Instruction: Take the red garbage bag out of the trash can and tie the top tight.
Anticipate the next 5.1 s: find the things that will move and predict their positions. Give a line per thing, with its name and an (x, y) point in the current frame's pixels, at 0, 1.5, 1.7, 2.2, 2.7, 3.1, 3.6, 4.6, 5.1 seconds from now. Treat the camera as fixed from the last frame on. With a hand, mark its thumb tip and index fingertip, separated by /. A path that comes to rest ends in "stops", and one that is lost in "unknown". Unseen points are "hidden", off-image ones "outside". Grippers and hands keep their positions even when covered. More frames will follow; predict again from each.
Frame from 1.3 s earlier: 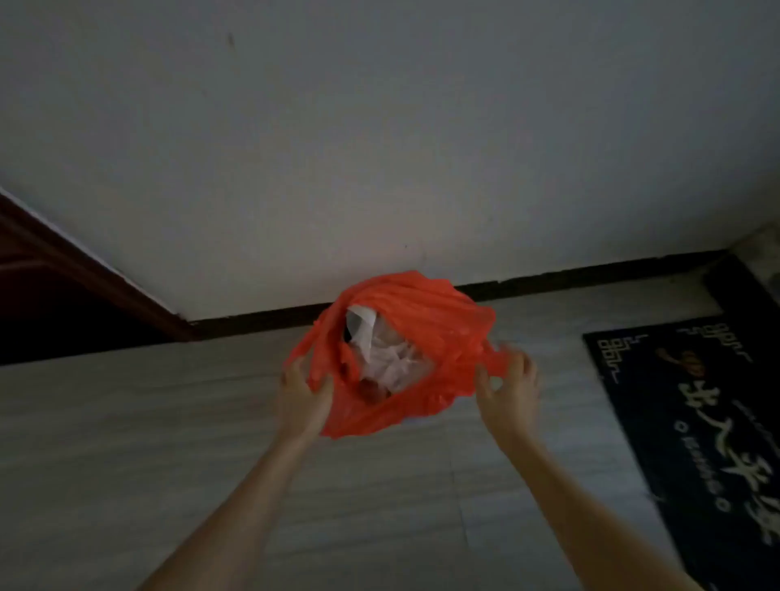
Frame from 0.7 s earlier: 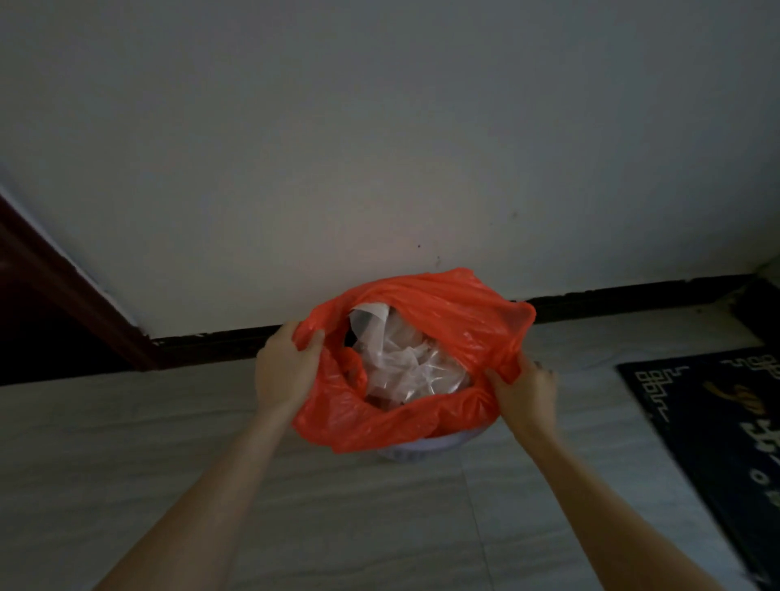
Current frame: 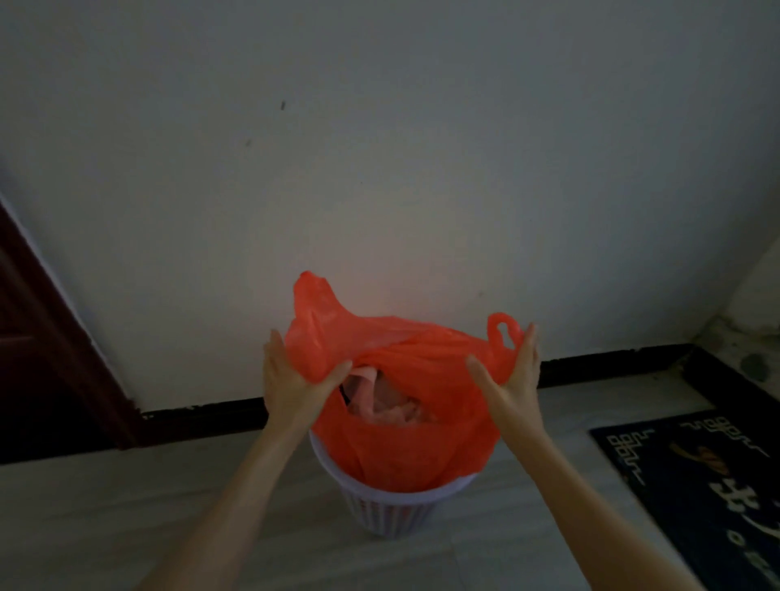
red garbage bag: (402, 396) (434, 430) (434, 425) (418, 435) (415, 427) (435, 413) (433, 381) (240, 353) (212, 584)
lavender perforated trash can: (392, 469) (392, 469) (392, 469) (392, 469) (430, 469) (430, 472) (431, 474) (423, 438) (423, 438)
left hand: (356, 358)/(282, 330) (363, 355)/(375, 349) (404, 338)/(398, 356) (397, 352)/(411, 344) (347, 411)/(353, 433) (348, 416)/(351, 433) (342, 424)/(347, 434) (152, 282)/(167, 264) (150, 500)/(143, 475)
right hand: (462, 353)/(526, 323) (473, 361)/(465, 369) (459, 364)/(453, 369) (392, 393)/(396, 383) (413, 384)/(403, 383) (449, 342)/(435, 334) (462, 303)/(447, 291) (252, 214)/(258, 211) (206, 496)/(209, 482)

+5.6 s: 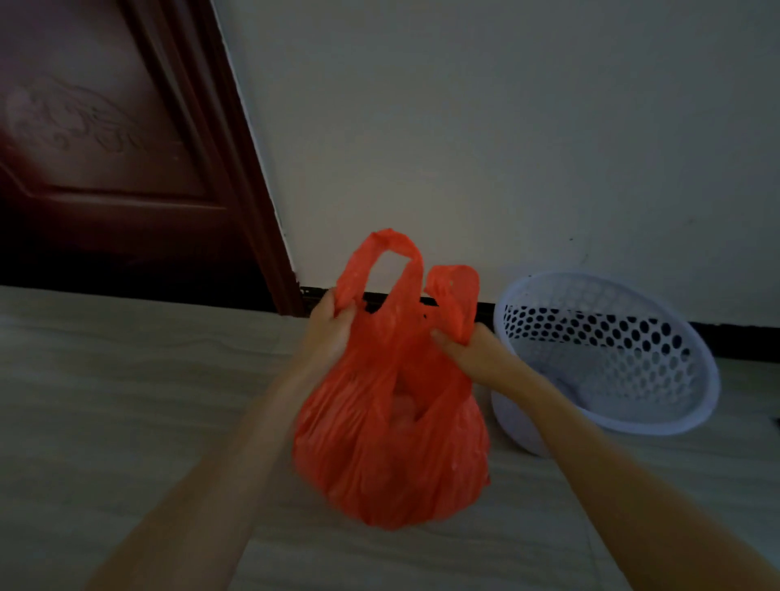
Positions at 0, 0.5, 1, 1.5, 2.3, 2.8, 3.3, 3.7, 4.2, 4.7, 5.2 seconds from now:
red garbage bag: (394, 414) (413, 414) (398, 403) (396, 408) (383, 432) (393, 423) (392, 427) (400, 435) (401, 425) (401, 427) (395, 431)
left hand: (349, 300)/(361, 295) (384, 339)/(375, 341) (319, 314)/(343, 317) (319, 326)/(328, 324) (317, 353)/(323, 342) (335, 327)/(344, 322) (344, 326)/(357, 333) (409, 355)/(408, 332) (360, 332)/(378, 340) (407, 336)/(400, 335) (392, 353)/(389, 333)
right hand: (430, 331)/(430, 351) (462, 305)/(472, 337) (519, 265)/(505, 272) (429, 338)/(431, 322) (388, 394)/(377, 356) (398, 345)/(399, 329) (429, 322)/(411, 332) (427, 330)/(420, 332) (420, 391)/(428, 328) (433, 377)/(435, 383) (399, 370)/(398, 353)

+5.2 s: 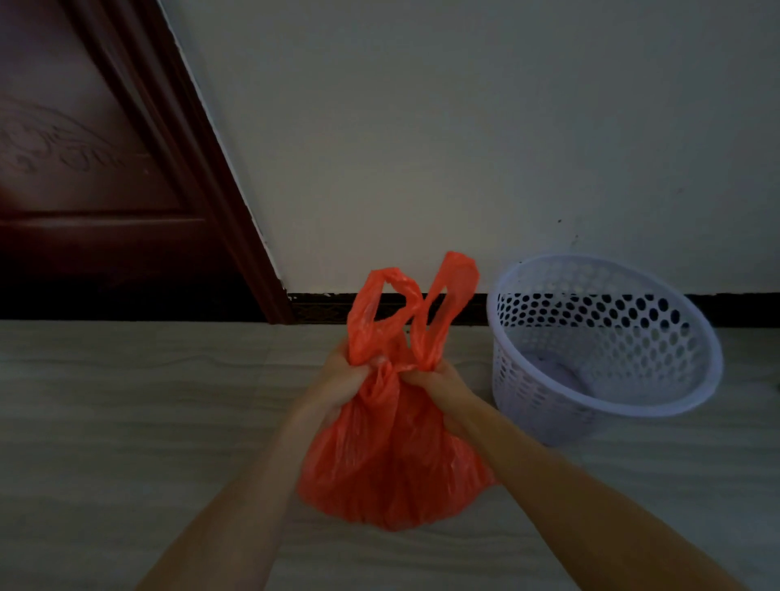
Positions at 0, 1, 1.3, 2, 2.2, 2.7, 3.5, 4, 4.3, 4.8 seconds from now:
red garbage bag: (395, 436) (400, 435) (398, 434) (405, 441) (406, 439) (408, 440) (405, 446) stops
left hand: (385, 356)/(380, 335) (403, 360)/(397, 345) (387, 349)/(388, 341) (395, 350)/(406, 354) (398, 352)/(422, 364) (393, 366)/(402, 362) (411, 390)/(413, 377) (397, 369)/(394, 368) (392, 361)/(391, 377) (403, 369)/(393, 368)
right hand: (393, 372)/(392, 354) (407, 361)/(407, 355) (411, 360)/(408, 357) (406, 373)/(399, 359) (409, 377)/(400, 361) (430, 355)/(423, 363) (425, 359)/(427, 337) (402, 382)/(414, 397) (409, 361)/(405, 346) (418, 402)/(422, 400)

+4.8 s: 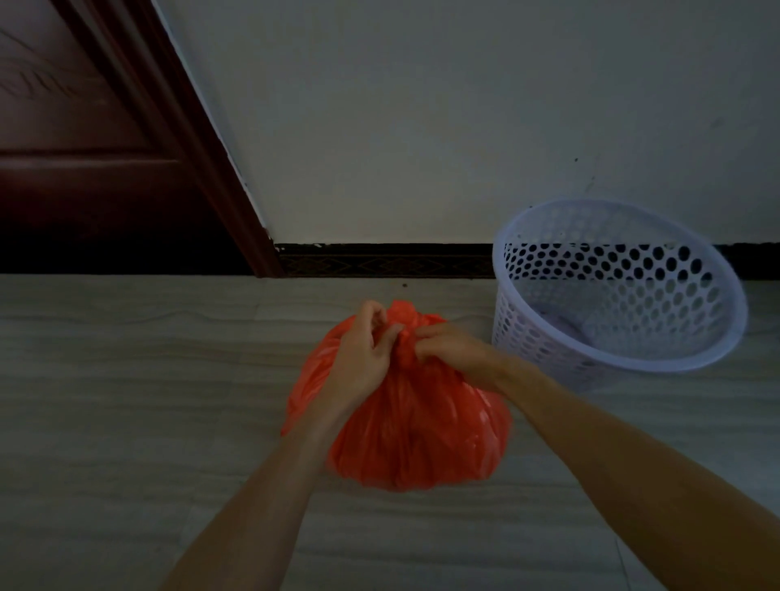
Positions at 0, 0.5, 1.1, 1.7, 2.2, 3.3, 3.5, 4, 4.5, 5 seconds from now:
red garbage bag: (402, 406) (405, 405) (408, 405) (408, 406) (395, 404) (385, 410) (391, 407) (394, 418) (393, 404) (402, 403)
left hand: (400, 323)/(390, 322) (418, 350)/(405, 315) (401, 320)/(412, 321) (371, 319)/(379, 338) (314, 344)/(327, 349) (335, 333)/(338, 339) (333, 339)/(362, 338) (327, 357)/(330, 372) (291, 361)/(332, 324) (374, 358)/(357, 352)
right hand: (416, 357)/(421, 355) (421, 342)/(410, 333) (435, 336)/(408, 322) (444, 359)/(438, 355) (467, 341)/(452, 332) (407, 316)/(402, 322) (413, 324)/(402, 315) (449, 306)/(425, 308) (439, 292)/(432, 302) (426, 308)/(435, 340)

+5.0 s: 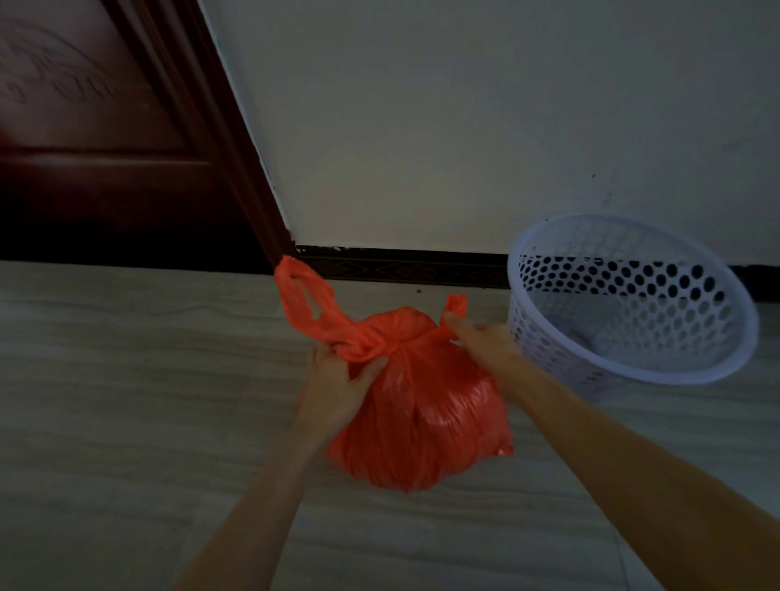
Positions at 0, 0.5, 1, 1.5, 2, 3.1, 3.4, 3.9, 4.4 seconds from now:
red garbage bag: (414, 402) (410, 406) (406, 409) (410, 411) (397, 403) (395, 407) (396, 409) (409, 405) (399, 417)
left hand: (390, 357)/(373, 351) (394, 314)/(408, 344) (379, 331)/(371, 325) (404, 334)/(399, 336) (383, 319)/(397, 327) (369, 328)/(379, 335) (386, 362)/(394, 358) (391, 384)/(407, 375) (380, 376)/(401, 368)
right hand: (441, 312)/(448, 344) (442, 309)/(434, 312) (436, 312)/(428, 317) (438, 321)/(437, 317) (444, 326)/(438, 339) (440, 386)/(450, 414) (443, 401)/(462, 414) (457, 327)/(443, 316) (437, 369)/(432, 365)

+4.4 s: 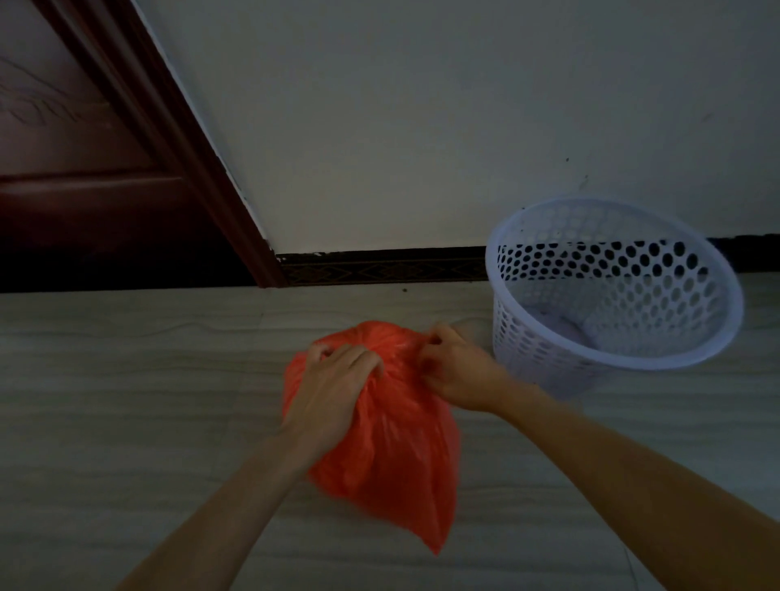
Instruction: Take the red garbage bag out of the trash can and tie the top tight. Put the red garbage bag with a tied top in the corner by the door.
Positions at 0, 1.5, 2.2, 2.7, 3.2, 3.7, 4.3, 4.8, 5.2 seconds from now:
red garbage bag: (384, 424) (335, 413) (331, 416) (332, 415) (326, 415) (327, 394) hidden hidden hidden
left hand: (362, 384)/(381, 374) (327, 370)/(330, 357) unknown
right hand: (421, 372)/(417, 367) (377, 387)/(371, 396) (337, 373)/(337, 373) (374, 360)/(361, 354) (340, 344)/(334, 328) (346, 382)/(311, 352) unknown

